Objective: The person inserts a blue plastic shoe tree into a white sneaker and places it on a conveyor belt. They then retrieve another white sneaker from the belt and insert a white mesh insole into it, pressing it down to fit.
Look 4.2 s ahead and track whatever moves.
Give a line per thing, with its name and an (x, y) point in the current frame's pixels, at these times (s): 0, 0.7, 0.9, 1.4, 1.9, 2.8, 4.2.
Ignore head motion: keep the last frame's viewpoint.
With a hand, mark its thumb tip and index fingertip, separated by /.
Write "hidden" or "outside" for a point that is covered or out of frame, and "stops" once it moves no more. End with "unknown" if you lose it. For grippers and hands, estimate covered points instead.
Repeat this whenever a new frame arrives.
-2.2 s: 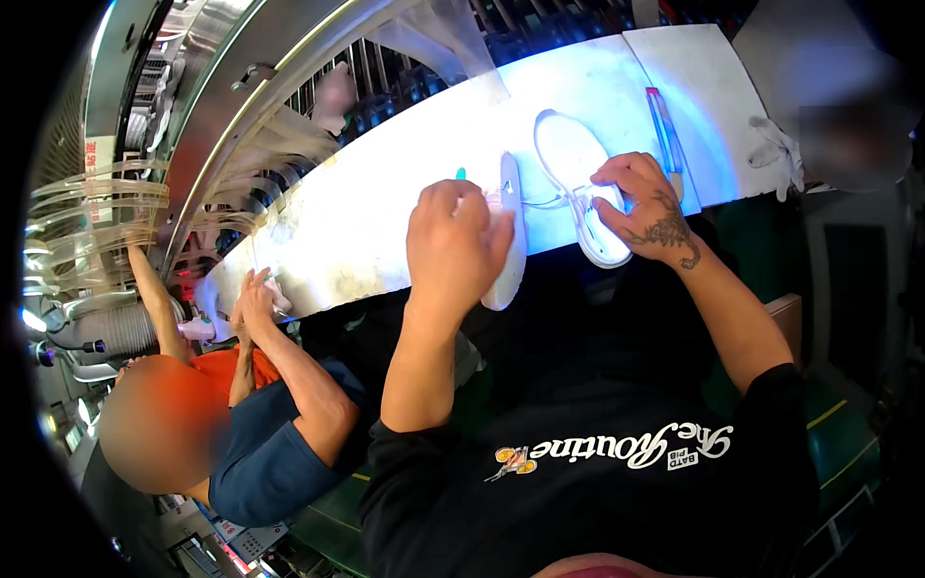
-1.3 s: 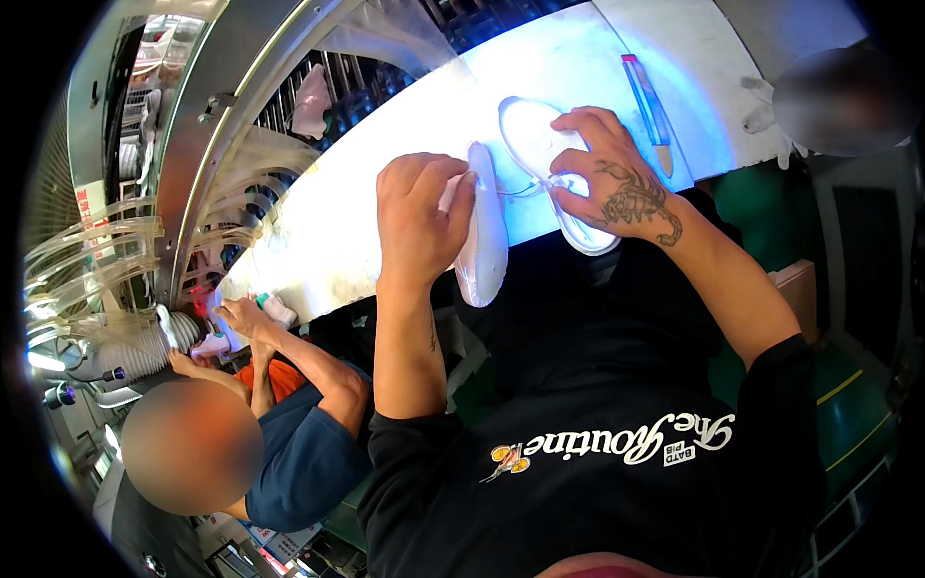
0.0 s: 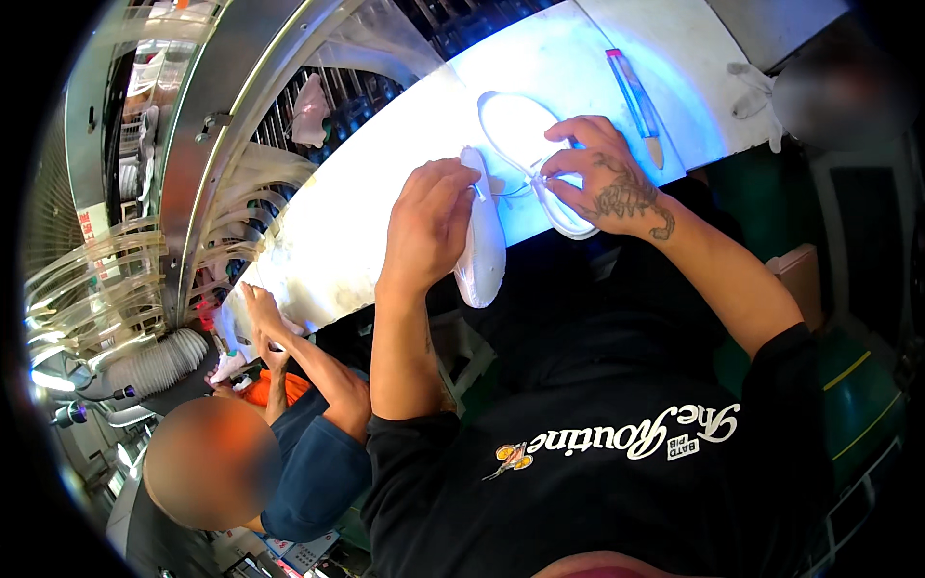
pale pink sneaker upper on a teal last: (481, 228) (483, 263) (482, 264) (481, 267) (464, 214) (490, 270) (484, 264)
left hand: (469, 199)/(475, 175) (514, 196)/(517, 180) (514, 191)/(517, 182) (512, 196)/(515, 186) (527, 192)/(528, 178) (520, 194)/(527, 184) (521, 200)/(530, 192)

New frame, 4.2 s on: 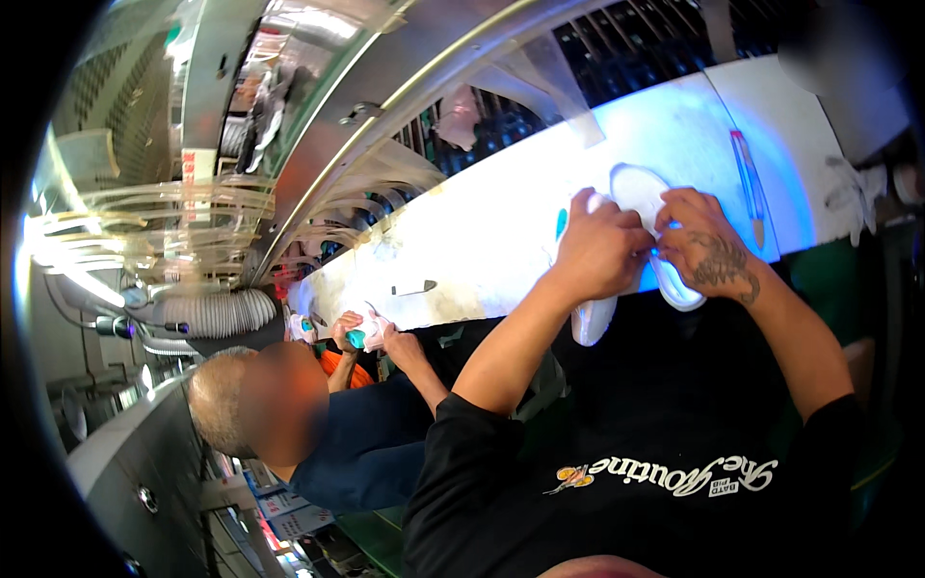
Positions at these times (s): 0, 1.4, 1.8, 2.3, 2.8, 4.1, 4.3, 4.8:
pale pink sneaker upper on a teal last: (593, 308) (601, 288) (608, 272) (596, 315) (592, 291) (591, 291) (593, 291) (604, 282)
left hand: (637, 256)/(645, 250) (612, 255)/(614, 224) (619, 263)/(621, 237) (631, 250)/(642, 236) (625, 239)/(638, 235) (618, 244)/(627, 236) (621, 245)/(628, 237) (606, 246)/(615, 226)
right hand: (666, 256)/(662, 249) (660, 263)/(656, 219) (663, 265)/(663, 248) (663, 253)/(661, 240) (655, 246)/(650, 236) (635, 261)/(634, 250) (643, 266)/(640, 252) (651, 272)/(653, 256)

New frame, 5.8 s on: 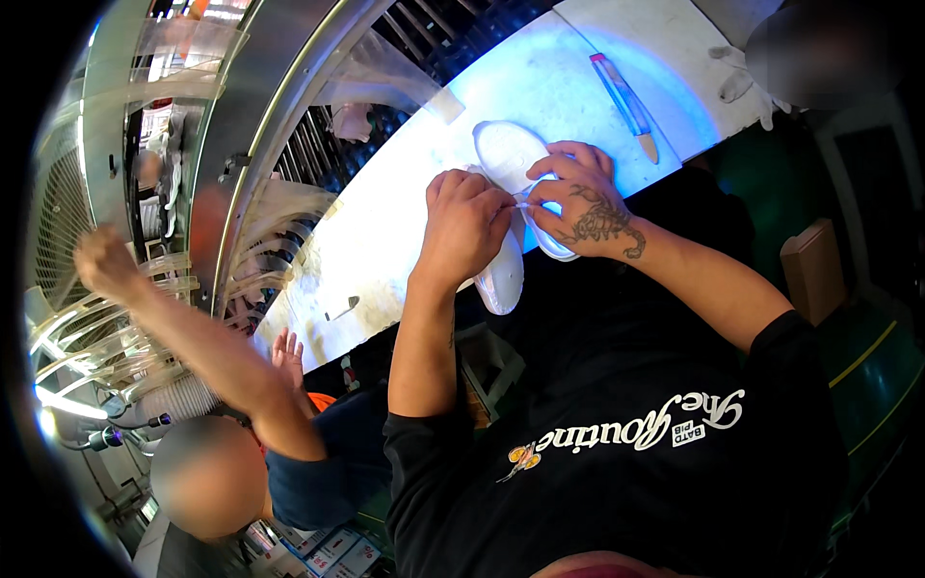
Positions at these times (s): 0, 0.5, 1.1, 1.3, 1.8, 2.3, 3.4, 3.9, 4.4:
pale pink sneaker upper on a teal last: (500, 266) (500, 271) (499, 266) (500, 261) (483, 241) (481, 234) (443, 205) (483, 219) (472, 233)
white shoe sole: (519, 176) (515, 174) (511, 176) (515, 171) (510, 184) (540, 185) (546, 262) (574, 290) (594, 226)
left hand: (505, 214)/(508, 205) (506, 213)/(509, 206) (505, 218)/(504, 214) (506, 219)/(506, 215) (488, 239)/(468, 220) (527, 290)/(467, 256) (444, 238)/(426, 202) (520, 280)/(502, 230) (478, 272)/(449, 230)
right hand: (535, 214)/(537, 206) (535, 217)/(536, 208) (527, 220)/(526, 210) (527, 223)/(529, 216) (535, 218)/(529, 189) (570, 172)/(567, 120) (578, 312)/(570, 255) (571, 330)/(581, 279) (630, 132)/(605, 137)

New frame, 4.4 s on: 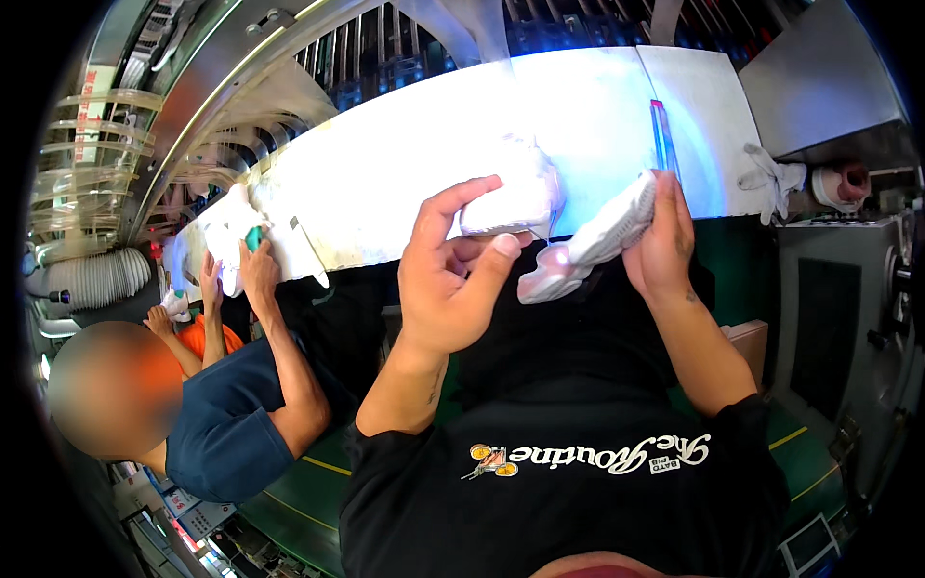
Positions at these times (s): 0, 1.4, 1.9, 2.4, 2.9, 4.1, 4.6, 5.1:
pale pink sneaker upper on a teal last: (516, 195) (528, 172) (518, 165) (513, 176) (562, 213) (570, 226) (575, 228) (585, 240)
white shoe sole: (593, 243) (565, 227) (571, 213) (572, 263) (570, 301) (590, 312) (596, 312) (579, 308)
left hand: (507, 235)/(489, 182) (525, 224)/(482, 156) (513, 200)/(478, 141) (506, 203)/(479, 154) (564, 326)/(543, 278) (575, 312)/(540, 300) (576, 313)/(535, 297) (596, 324)/(558, 277)
right hand: (667, 176)/(641, 170) (562, 244)/(508, 272) (539, 251)/(557, 236) (538, 342)/(537, 321) (585, 308)/(592, 278) (575, 309)/(602, 298) (583, 306)/(618, 281) (611, 287)/(604, 237)

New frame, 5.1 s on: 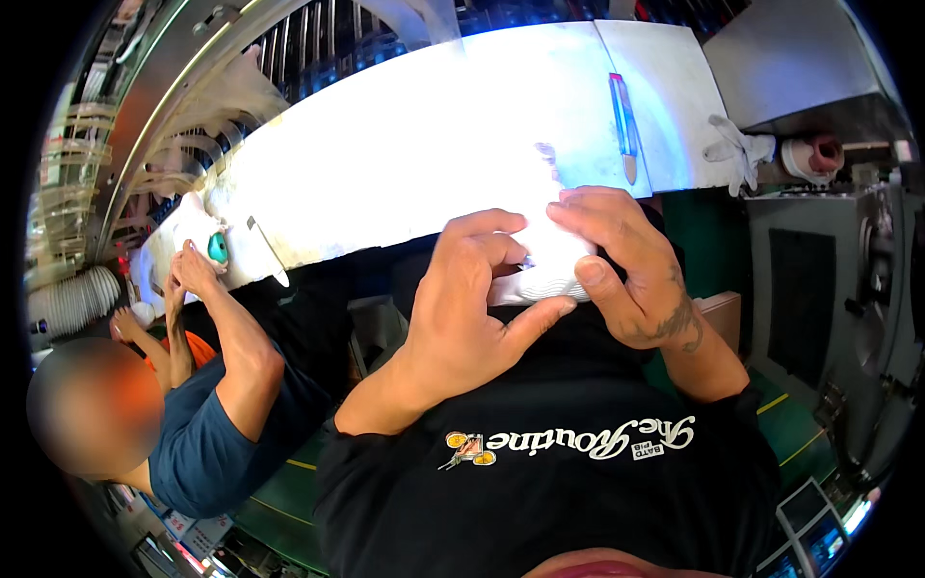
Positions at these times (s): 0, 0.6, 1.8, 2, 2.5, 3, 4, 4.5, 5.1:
pale pink sneaker upper on a teal last: (541, 217) (522, 218) (566, 203) (563, 198) (563, 208) (600, 220) (531, 235) (521, 230) (491, 220)
white shoe sole: (541, 289) (536, 279) (592, 254) (589, 251) (580, 264) (603, 260) (526, 300) (524, 319) (499, 287)
left hand: (559, 304)/(514, 258) (540, 291)/(493, 256) (574, 275)/(536, 249) (573, 270)/(534, 249) (559, 266)/(536, 224) (585, 253)/(594, 189) (531, 324)/(515, 255) (538, 353)/(516, 279) (496, 280)/(467, 243)
right hand: (572, 265)/(560, 213) (541, 300)/(544, 238) (595, 259)/(609, 212) (598, 255)/(610, 207) (588, 275)/(599, 227) (600, 269)/(636, 198) (506, 326)/(536, 305) (527, 322)/(544, 289) (480, 292)/(502, 272)

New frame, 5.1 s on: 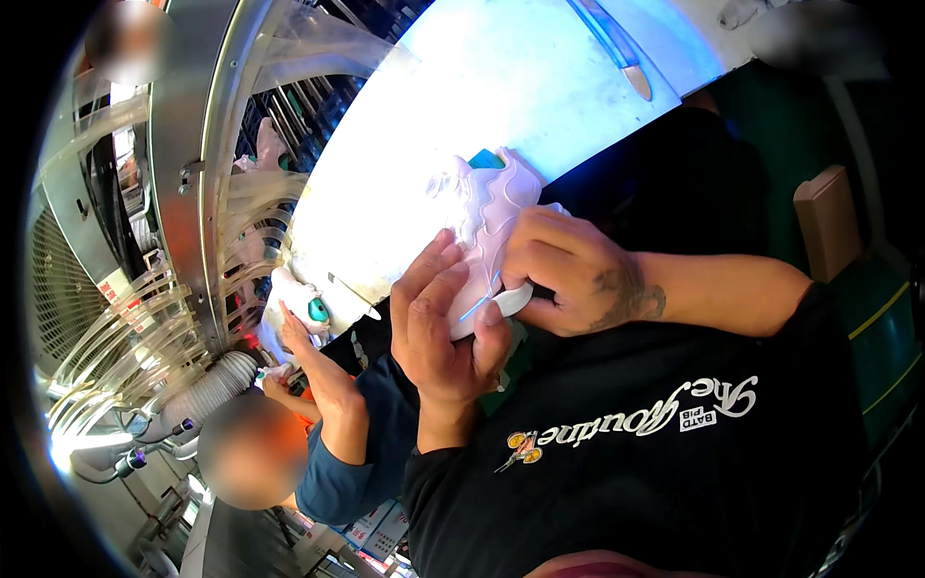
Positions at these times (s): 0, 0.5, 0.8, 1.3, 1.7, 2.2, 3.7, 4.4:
pale pink sneaker upper on a teal last: (486, 228) (472, 231) (461, 228) (474, 236) (481, 235) (487, 234) (442, 210) (430, 205)
white shoe sole: (517, 295) (498, 271) (483, 274) (496, 307) (505, 309) (520, 308) (460, 252) (460, 229)
left hand: (507, 293)/(459, 271) (518, 300)/(437, 280) (496, 302)/(432, 270) (520, 348)/(456, 271) (534, 352)/(467, 270) (534, 318)/(480, 288) (423, 244)/(389, 235) (461, 239)/(389, 220)
right hand: (513, 297)/(516, 279) (507, 281)/(497, 234) (497, 285)/(484, 243) (504, 311)/(490, 287) (514, 308)/(512, 292) (527, 301)/(524, 289) (481, 268)/(470, 234) (471, 237)/(471, 197)

